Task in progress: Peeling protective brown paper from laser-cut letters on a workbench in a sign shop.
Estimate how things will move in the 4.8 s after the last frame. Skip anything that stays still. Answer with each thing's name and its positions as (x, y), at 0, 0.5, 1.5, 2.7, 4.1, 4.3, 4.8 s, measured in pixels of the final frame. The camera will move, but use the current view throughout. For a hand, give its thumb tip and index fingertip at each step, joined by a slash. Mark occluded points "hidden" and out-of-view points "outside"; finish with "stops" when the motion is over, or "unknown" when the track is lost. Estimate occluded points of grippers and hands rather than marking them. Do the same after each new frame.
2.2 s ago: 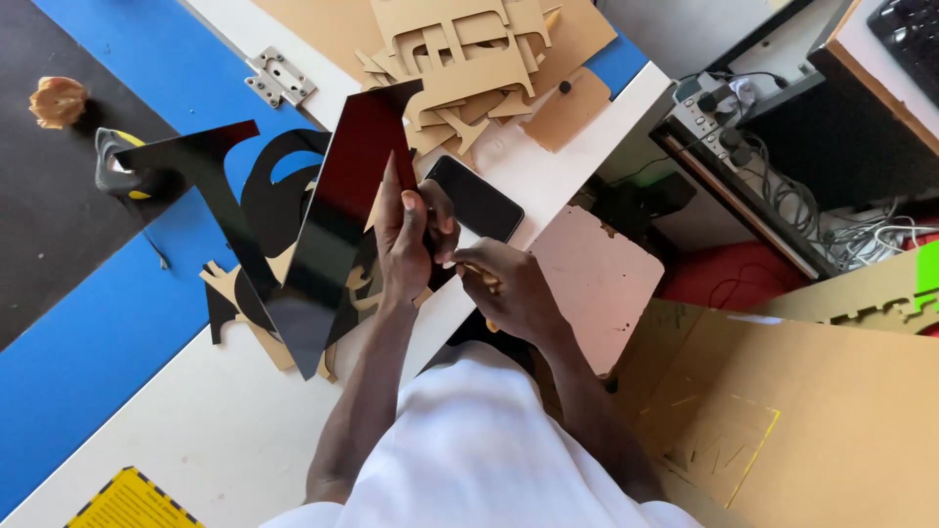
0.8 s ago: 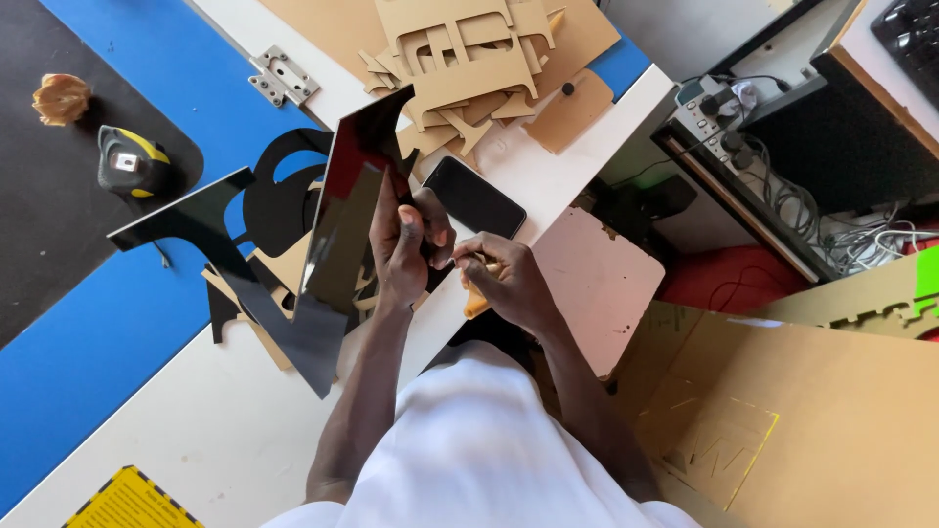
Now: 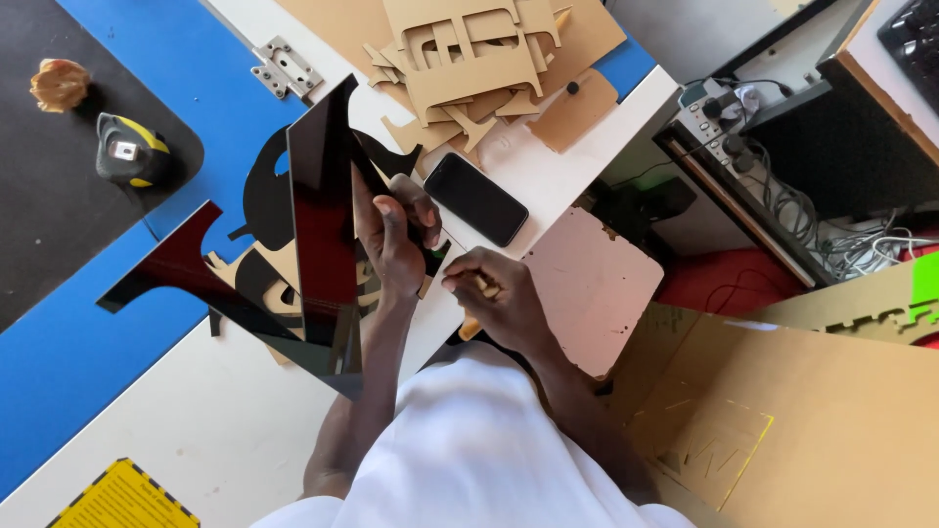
black acrylic letter N: (323, 235) (345, 244) (355, 241) (356, 234) (320, 204) (325, 196) (323, 194)
small brown paper scrap: (477, 308) (467, 311) (467, 299) (461, 303) (460, 300) (453, 305) (453, 320)
left hand: (373, 202)/(352, 144) (372, 204)/(385, 138) (383, 202)/(381, 144) (371, 183)/(422, 219) (375, 180)/(390, 160) (383, 190)/(405, 176) (393, 216)/(399, 200)
right hand: (451, 287)/(448, 279) (443, 284)/(431, 279) (446, 278)/(446, 278) (438, 280)/(429, 267) (442, 280)/(433, 273) (436, 292)/(432, 278) (438, 290)/(440, 294)

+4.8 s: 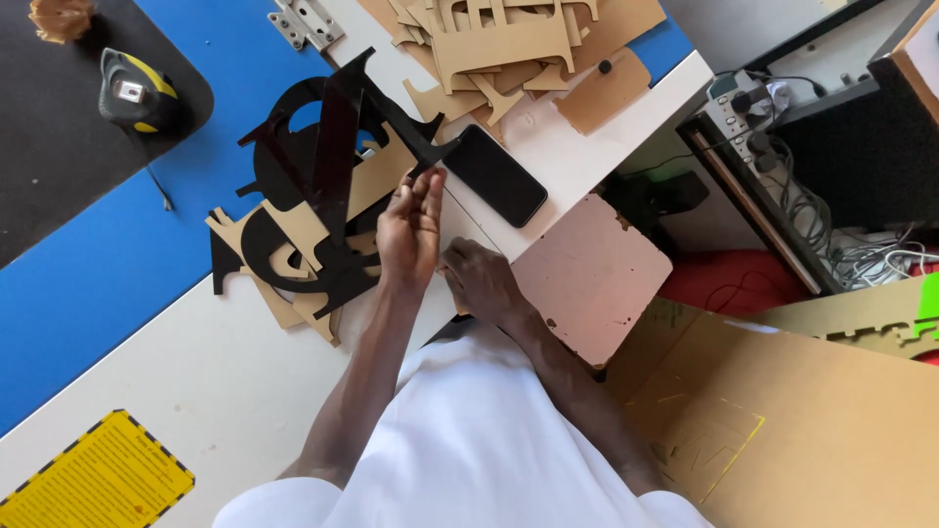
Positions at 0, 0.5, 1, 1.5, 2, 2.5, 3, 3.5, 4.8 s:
small brown paper scrap: (459, 301) (473, 274) (435, 262) (456, 247) (455, 239) (538, 232) (508, 221) (494, 222) outside
left hand: (406, 189)/(413, 172) (410, 218)/(412, 206) (405, 228)/(415, 224) (416, 215)/(422, 208) (436, 195)/(466, 175) (531, 270)/(522, 223) (472, 219)/(477, 197) (430, 212)/(437, 199) (389, 27)/outside
right hand: (447, 268)/(448, 273) (465, 244)/(463, 238) (451, 283)/(441, 275) (455, 262)/(451, 244) (449, 263)/(450, 202) (560, 195)/(560, 182) (508, 211)/(504, 192) (489, 240)/(485, 203) (472, 182)/(463, 167)

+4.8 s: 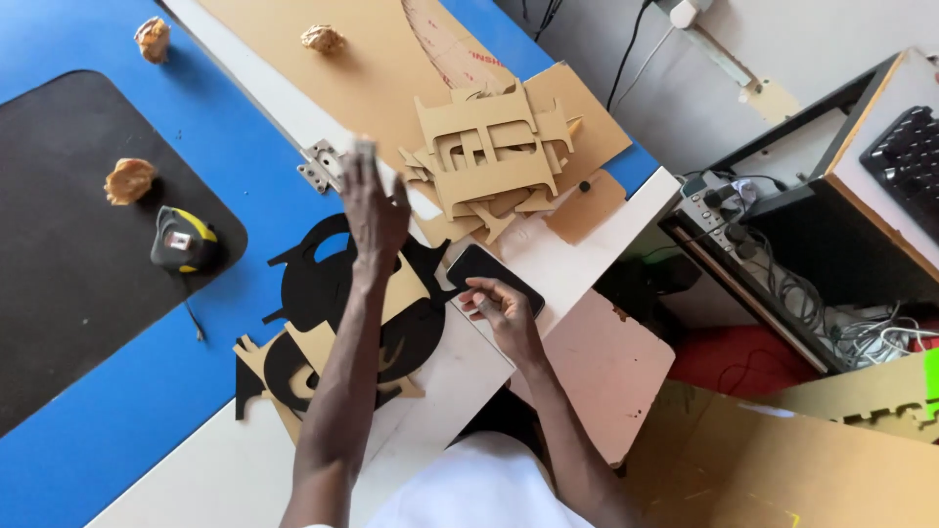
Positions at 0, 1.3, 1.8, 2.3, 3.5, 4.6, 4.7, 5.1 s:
paper-backed acrylic letter H: (486, 147) (476, 274) (436, 380) (480, 405) (484, 409) (476, 400) (472, 399) (469, 398)
small brown paper scrap: (361, 150) (359, 169) stops
left hand: (400, 173)/(374, 136) (482, 270)/(451, 206) (491, 352)/(518, 270) (537, 397)/(544, 309) (551, 398)/(567, 316) (538, 376)/(544, 303) (533, 375)/(539, 304) (485, 366)/(529, 286)
right hand: (476, 296)/(467, 282) (480, 349)/(487, 320) (538, 309)/(538, 302) (551, 321)/(553, 314) (569, 328)/(579, 327) (563, 340)/(558, 339) (553, 339)/(564, 320) (537, 343)/(536, 345)

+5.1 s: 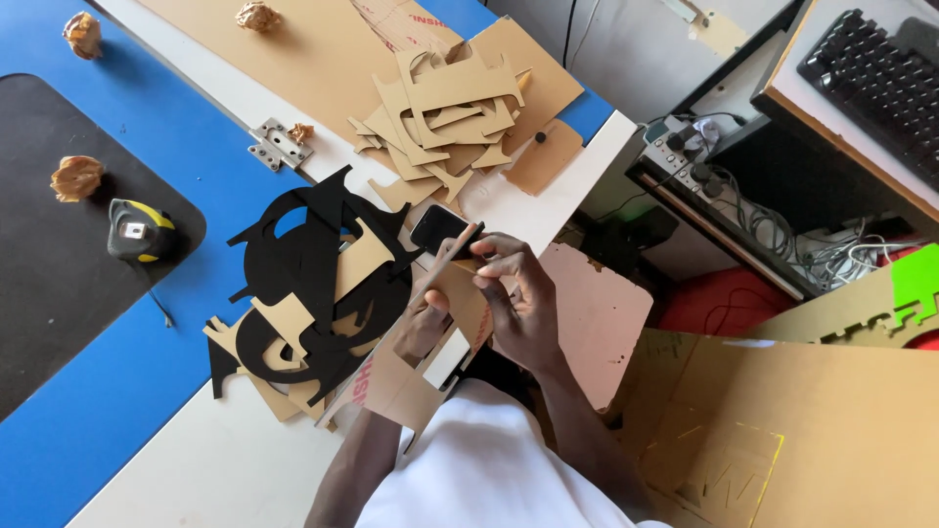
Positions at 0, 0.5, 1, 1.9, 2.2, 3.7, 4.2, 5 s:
paper-backed acrylic letter H: (425, 337) (420, 326) (395, 326) (272, 299) (332, 302) (381, 320) (380, 326) (382, 285)
brown backing paper strip: (467, 268) (450, 281) (441, 302) (661, 297) (494, 325) hidden hidden hidden
left hand: (431, 298)/(473, 223) (420, 288)/(469, 227) (379, 266)/(439, 233) (214, 246)/(246, 196) (244, 245)/(304, 196) (376, 267)/(377, 184) (356, 261)/(366, 187) (337, 217)/(346, 203)
right hand: (481, 271)/(480, 273) (484, 282)/(485, 290) (477, 288)/(481, 292) (665, 272)/(692, 259) (482, 277)/(477, 287) (413, 291)/(406, 292) (425, 314)/(418, 310) (402, 301)/(392, 280)

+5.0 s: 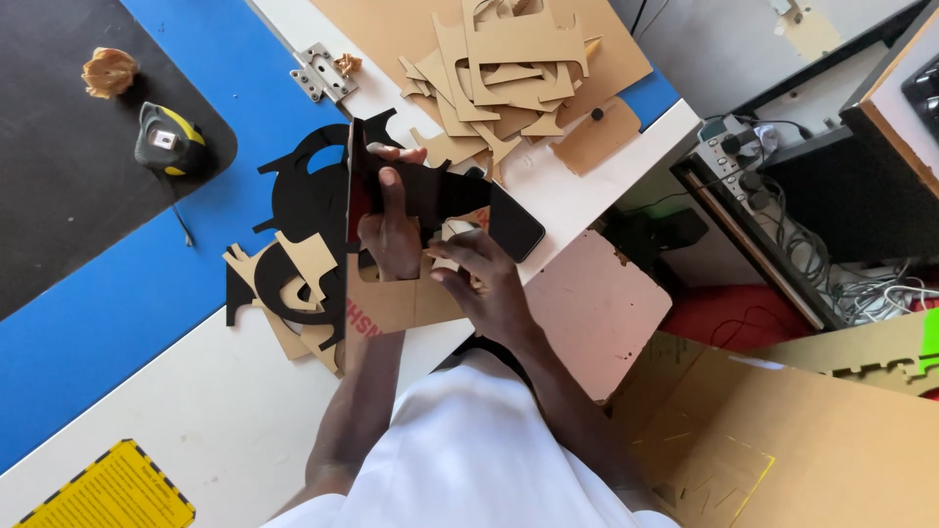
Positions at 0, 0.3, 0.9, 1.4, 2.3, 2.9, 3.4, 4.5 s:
paper-backed acrylic letter H: (418, 246) (439, 248) (436, 256) (417, 251) (427, 255) (395, 238) (407, 226) (433, 225)
brown backing paper strip: hidden hidden (472, 269) (494, 277) (541, 263) (559, 274) (514, 282) (524, 287)
left hand: (383, 167)/(393, 153) (433, 198)/(436, 204) (427, 201)/(444, 219) (407, 199)/(430, 213) (398, 224)/(449, 276) (370, 203)/(405, 249) (346, 222)/(398, 263) (408, 244)/(435, 183)
right hand: (436, 266)/(429, 243) (448, 248)/(444, 253) (478, 260)/(480, 266) (470, 282)/(461, 254) (555, 230)/(560, 226) (514, 249)/(513, 254) (499, 258)/(499, 244) (486, 265)/(484, 260)

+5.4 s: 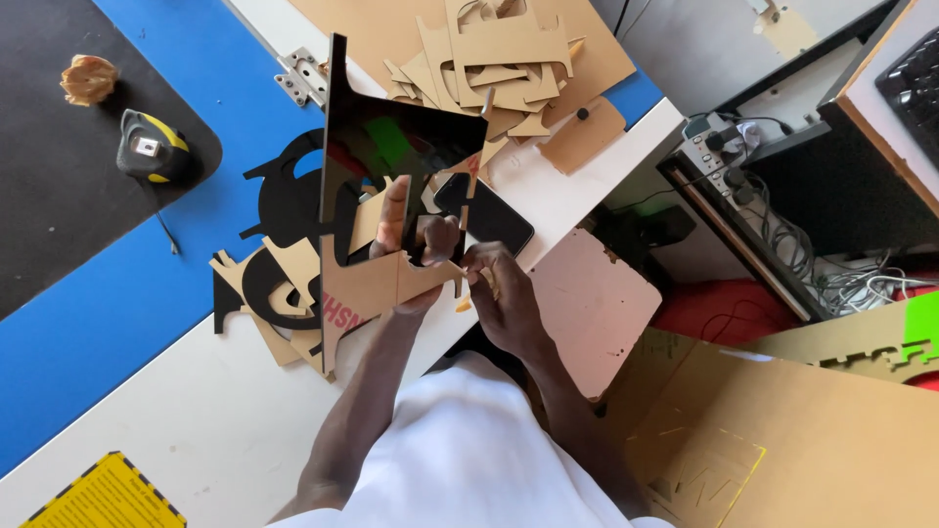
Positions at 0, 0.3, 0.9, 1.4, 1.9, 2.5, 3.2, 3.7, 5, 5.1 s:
paper-backed acrylic letter H: (412, 220) (420, 218) (423, 222) (420, 235) (443, 255) (435, 243) (363, 217) (381, 250) (370, 253) (361, 253)
brown backing paper strip: (478, 290) (482, 297) (474, 314) (512, 267) (503, 277) (499, 285) (570, 299) (470, 271) (457, 301) (459, 304)
left hand: (384, 231)/(409, 178) (393, 232)/(419, 177) (413, 235)/(423, 181) (426, 241)/(464, 231) (481, 262)/(473, 211) (466, 225)/(468, 184) (394, 188)/(396, 152) (375, 241)/(405, 151) (364, 228)/(425, 163) (357, 218)/(418, 164)
right hand: (473, 275)/(468, 274) (481, 270)/(474, 275) (452, 279)/(458, 262) (492, 243)/(496, 251) (508, 252)/(506, 264) (513, 254)/(507, 256) (594, 250)/(588, 247) (440, 243)/(439, 223) (452, 263)/(443, 274) (455, 268)/(450, 278)

